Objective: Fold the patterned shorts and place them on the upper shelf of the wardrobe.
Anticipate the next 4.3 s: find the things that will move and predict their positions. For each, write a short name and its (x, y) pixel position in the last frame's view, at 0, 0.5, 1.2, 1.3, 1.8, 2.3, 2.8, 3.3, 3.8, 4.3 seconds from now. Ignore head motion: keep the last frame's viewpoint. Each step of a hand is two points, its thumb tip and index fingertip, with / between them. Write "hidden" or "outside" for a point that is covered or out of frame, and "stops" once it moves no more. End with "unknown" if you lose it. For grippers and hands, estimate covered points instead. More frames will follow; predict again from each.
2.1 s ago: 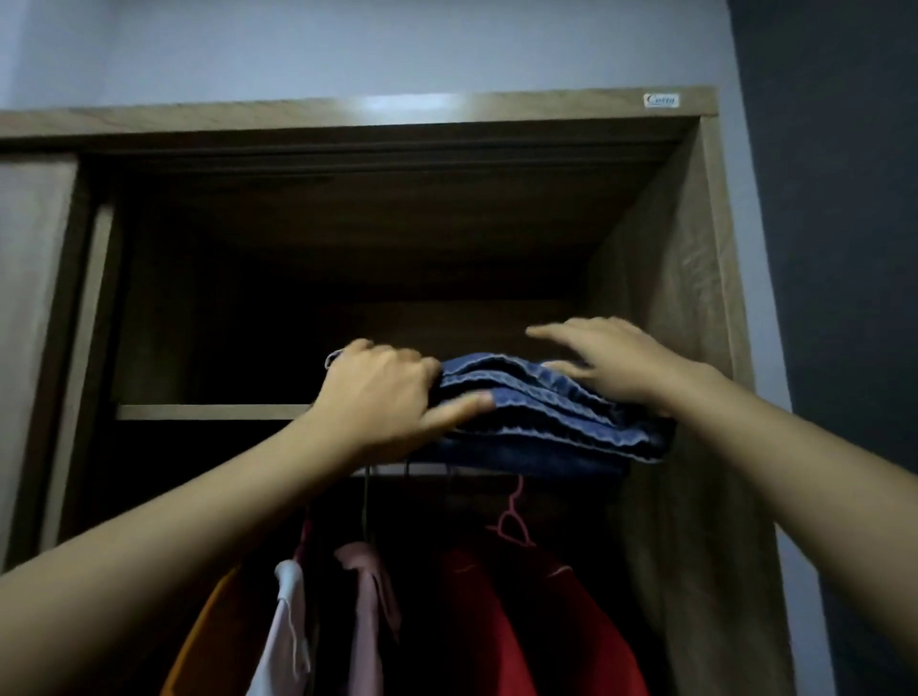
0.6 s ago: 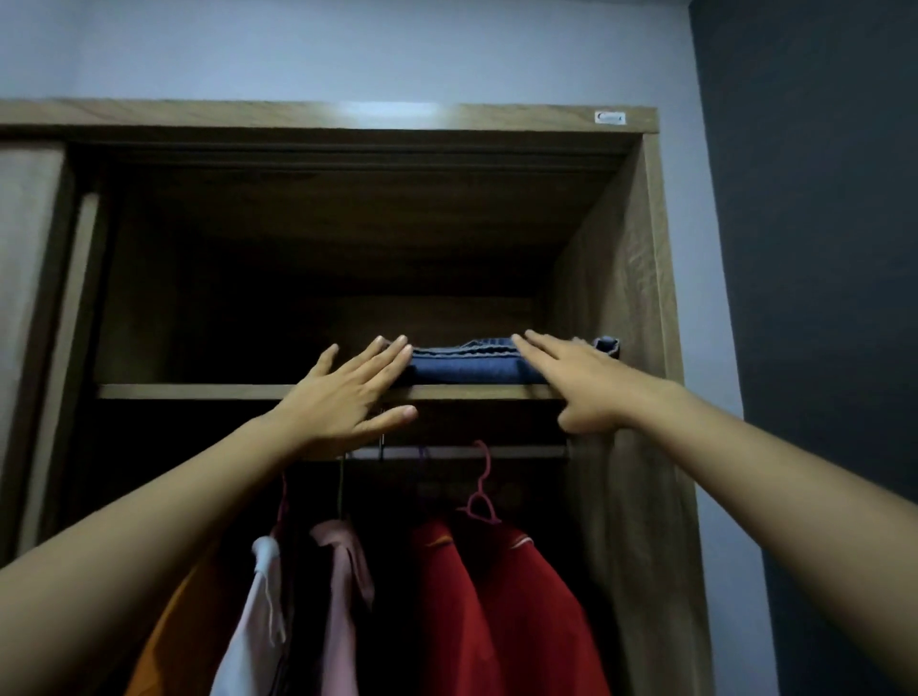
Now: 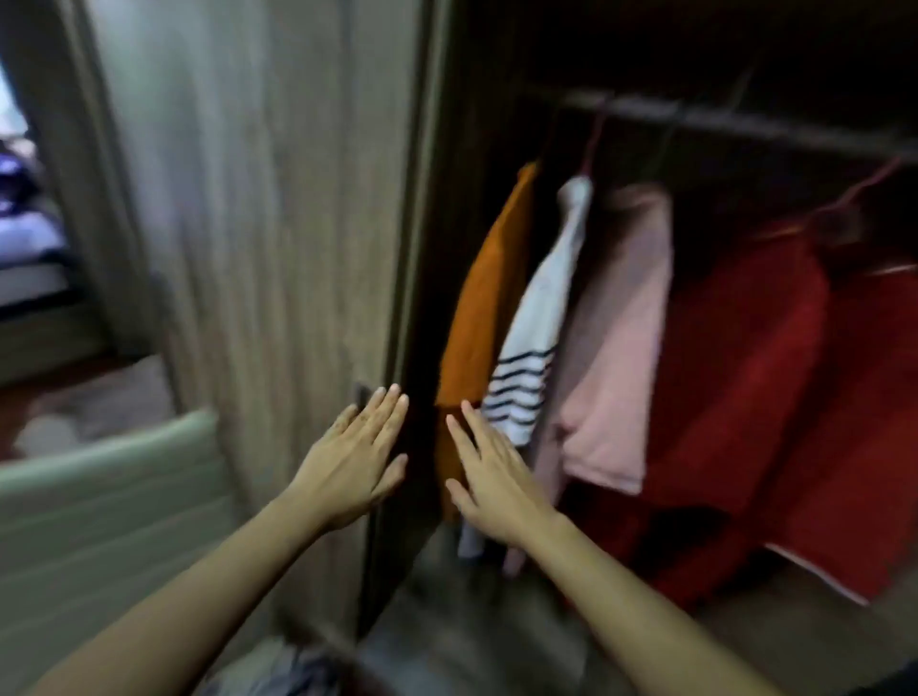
black and white patterned shorts: (273, 673) (273, 673) (273, 673) outside outside outside outside outside (54, 641) (61, 606)
left hand: (389, 475)/(381, 433) outside outside outside outside outside outside outside outside (90, 496)/(24, 435)
right hand: (436, 493)/(441, 426) outside outside outside outside/(161, 677) (191, 504)/(99, 539) (1, 451)/outside (70, 439)/outside (123, 455)/(78, 451) (109, 432)/(38, 410)

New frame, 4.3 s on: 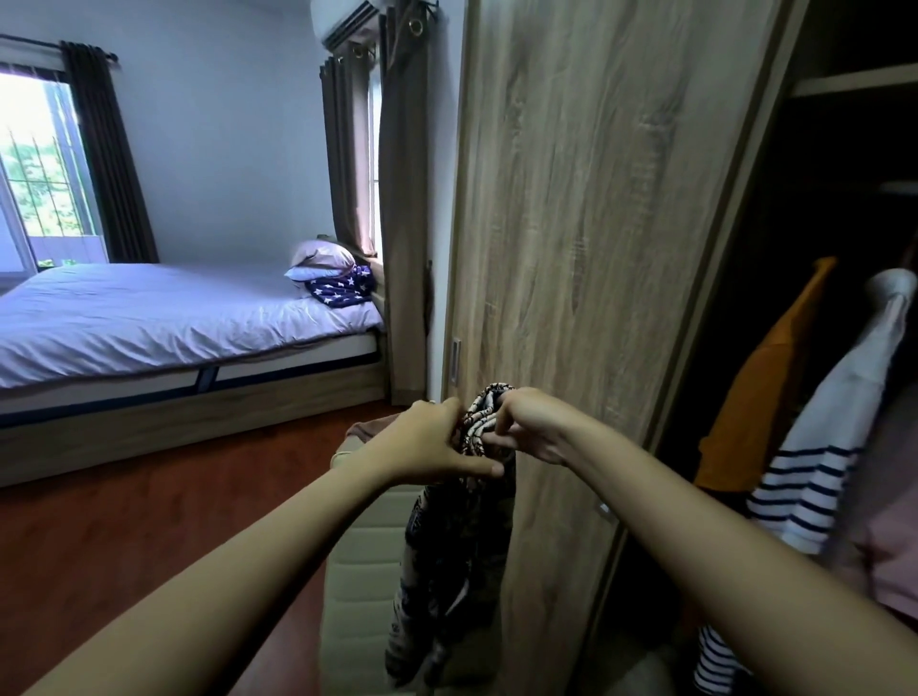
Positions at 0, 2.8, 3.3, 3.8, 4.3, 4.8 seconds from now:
black and white patterned shorts: (452, 538) (390, 620) outside outside outside outside
right hand: (498, 433)/(474, 410) (526, 601)/(527, 601) unknown

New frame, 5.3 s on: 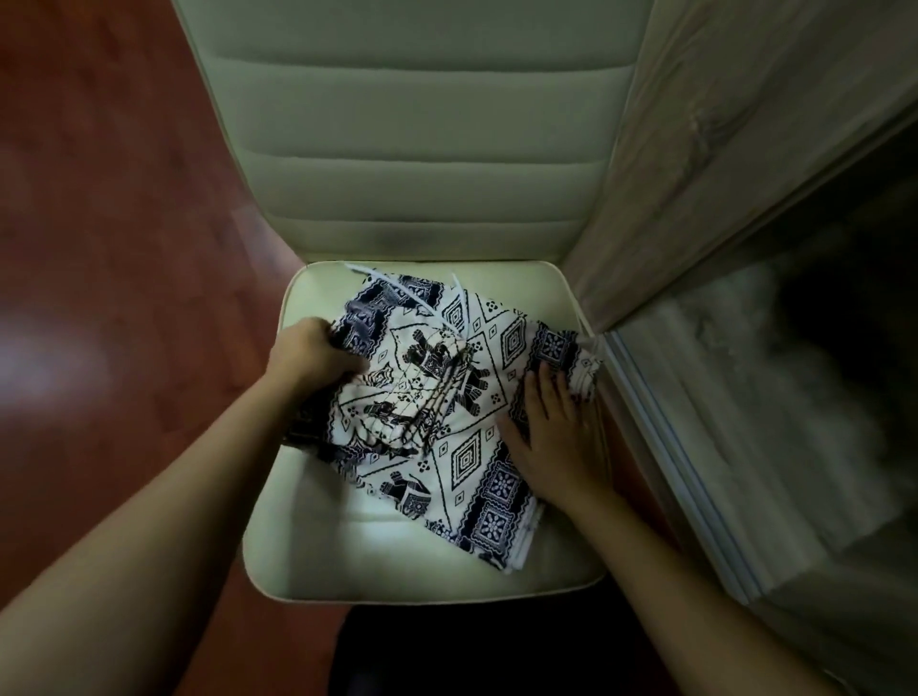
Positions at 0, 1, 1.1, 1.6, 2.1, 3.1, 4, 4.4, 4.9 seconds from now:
black and white patterned shorts: (445, 409) (421, 404) (420, 405) (428, 407) (435, 397) (426, 398) stops
left hand: (370, 359)/(336, 345) (320, 387)/(302, 401) (320, 378)/(314, 405) (289, 347)/(280, 339) (341, 316)/(316, 357) (387, 400)/(347, 357) (368, 398)/(344, 353) (364, 402)/(320, 366) (359, 401)/(322, 356)
right hand: (499, 408)/(529, 368) (520, 362)/(514, 369) (508, 357)/(501, 376) (554, 350)/(581, 346) (555, 330)/(555, 360) (476, 401)/(554, 354) (483, 398)/(540, 361) (469, 401)/(487, 387) (475, 385)/(521, 379)

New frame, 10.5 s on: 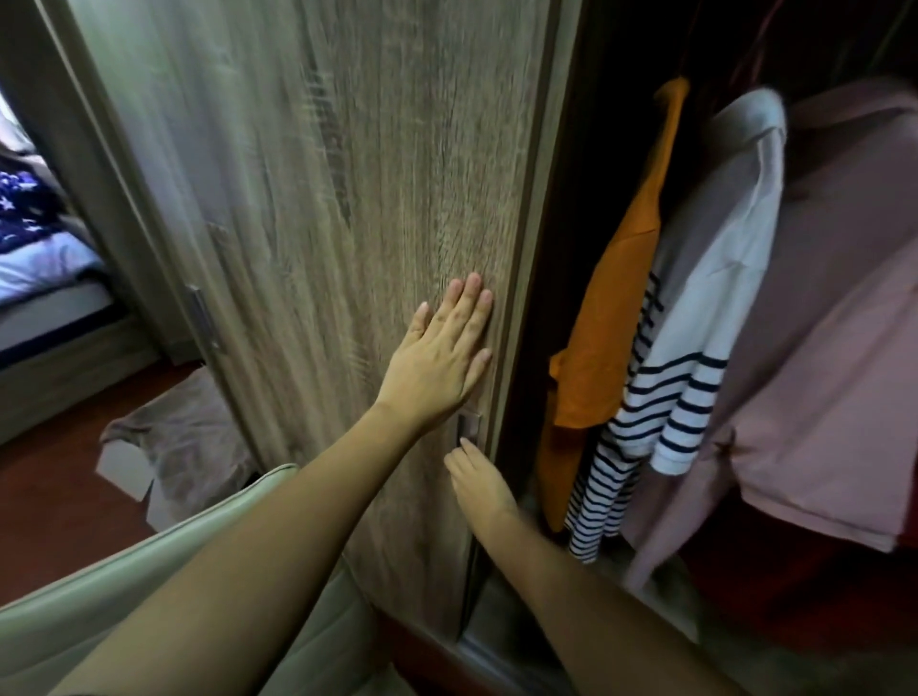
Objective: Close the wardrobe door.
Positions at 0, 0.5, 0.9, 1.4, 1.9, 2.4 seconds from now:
wooden sliding wardrobe door: (351, 273) (395, 294) (663, 319) hidden hidden hidden
left hand: (483, 346)/(478, 288) (528, 374)/(545, 320) (691, 436)/(741, 389) outside outside outside
right hand: (467, 498)/(440, 460) (506, 505)/(484, 472) (605, 580)/(588, 541) (845, 694)/(816, 638) outside outside

